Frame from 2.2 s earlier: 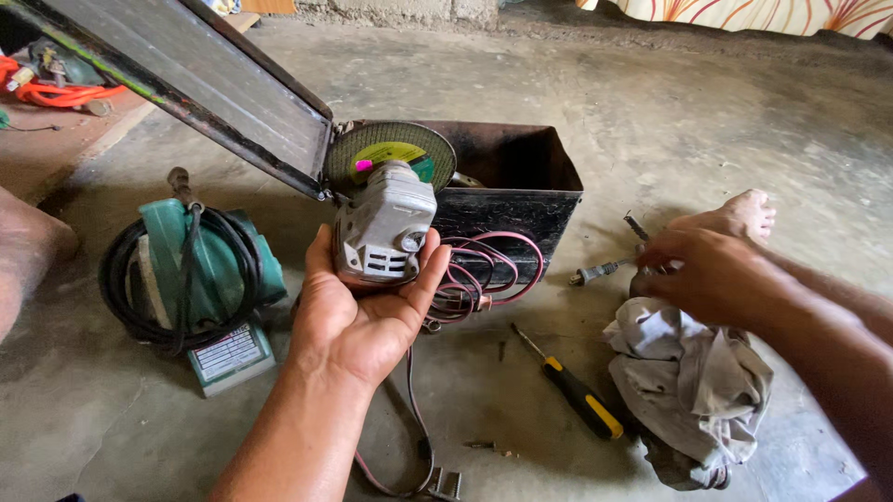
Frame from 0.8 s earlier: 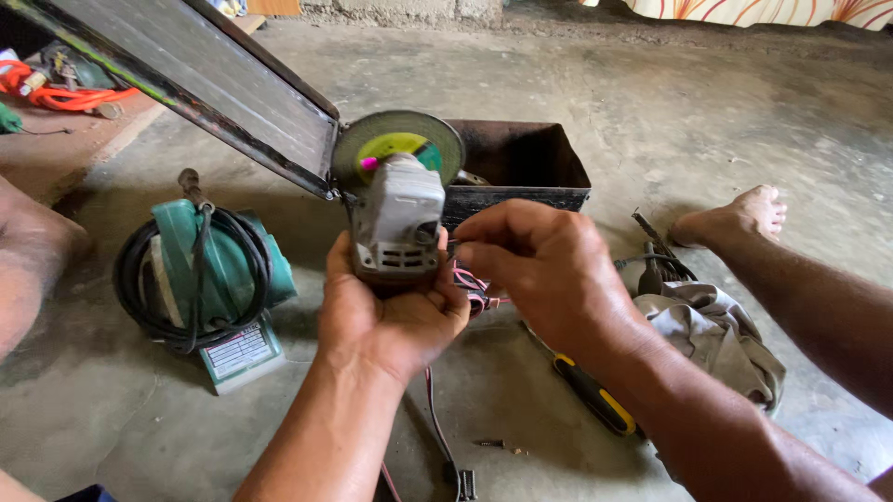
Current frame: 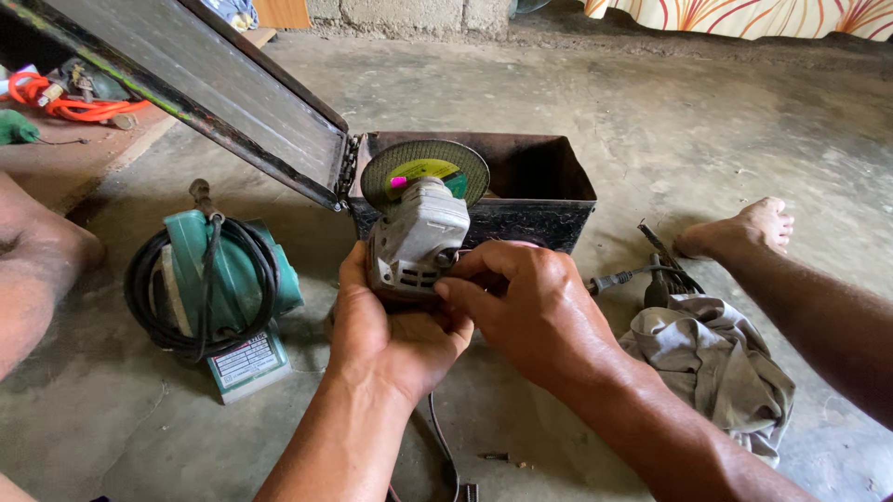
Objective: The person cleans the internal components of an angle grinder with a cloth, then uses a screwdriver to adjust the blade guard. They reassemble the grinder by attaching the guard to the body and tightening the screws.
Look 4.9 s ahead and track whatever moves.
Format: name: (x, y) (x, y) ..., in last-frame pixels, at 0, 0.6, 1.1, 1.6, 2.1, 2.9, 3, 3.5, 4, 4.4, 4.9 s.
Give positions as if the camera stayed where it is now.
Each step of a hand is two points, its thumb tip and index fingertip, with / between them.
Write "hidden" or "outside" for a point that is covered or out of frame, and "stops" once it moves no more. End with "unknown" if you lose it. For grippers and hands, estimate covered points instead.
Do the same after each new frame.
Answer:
left hand: (361, 243)/(418, 234) (353, 247)/(413, 239) (354, 241)/(411, 233) (355, 243)/(414, 239) (354, 238)/(415, 234) (348, 235)/(409, 232) (346, 229)/(413, 228) (349, 229)/(413, 227) (362, 238)/(415, 235) (363, 245)/(413, 229) (365, 247)/(413, 236)
right hand: (444, 289)/(453, 276) (451, 290)/(457, 274) (447, 286)/(457, 276) (448, 284)/(453, 277) (451, 284)/(459, 279) (483, 282)/(482, 282) (505, 326)/(506, 331) (504, 438)/(505, 430) (481, 257)/(478, 232) (424, 289)/(426, 278) (422, 285)/(417, 265)

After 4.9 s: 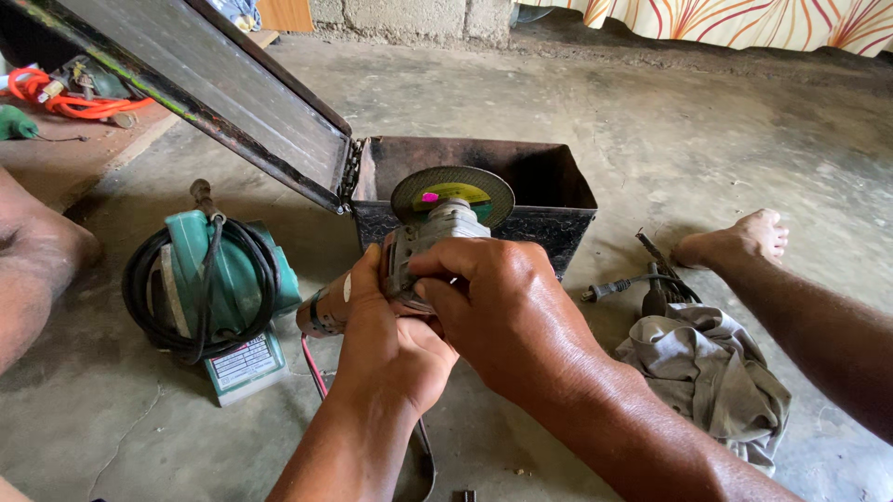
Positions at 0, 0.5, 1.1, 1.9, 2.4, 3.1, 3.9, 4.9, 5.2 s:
angle grinder with cutting disc and cord: (435, 234) (436, 238) (442, 253) (442, 252) (444, 240) (445, 239) (439, 244) (431, 238) (399, 234)
left hand: (371, 251)/(418, 240) (372, 239)/(428, 236) (379, 249)/(423, 245) (382, 248)/(427, 248) (376, 231)/(425, 235) (379, 245)/(440, 244) (371, 241)/(421, 236) (363, 232)/(411, 231) (353, 240)/(418, 232)
right hand: (429, 289)/(424, 269) (419, 294)/(425, 274) (470, 214)/(468, 251) (468, 226)/(504, 222) (431, 294)/(430, 268) (428, 289)/(440, 281) (451, 289)/(459, 289) (492, 413)/(485, 414) (531, 244)/(519, 244)

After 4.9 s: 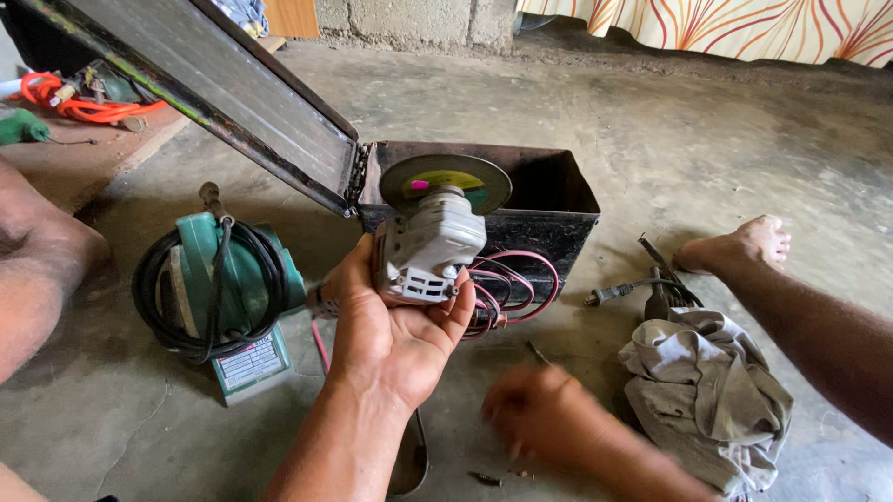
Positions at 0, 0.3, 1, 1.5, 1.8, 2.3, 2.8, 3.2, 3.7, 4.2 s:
angle grinder with cutting disc and cord: (433, 240) (402, 236) (397, 246) (401, 245) (404, 245) (424, 245) stops
left hand: (366, 234)/(413, 233) (356, 242)/(421, 234) (359, 243)/(412, 234) (362, 246)/(415, 235) (361, 246)/(424, 242) (371, 244)/(436, 239) stops
right hand: (492, 413)/(485, 415) (531, 246)/(519, 246) (453, 227)/(451, 235) (452, 226)/(446, 229) (459, 239)/(453, 221) (477, 250)/(469, 228) (478, 249)/(465, 229) (480, 248)/(471, 230) stops

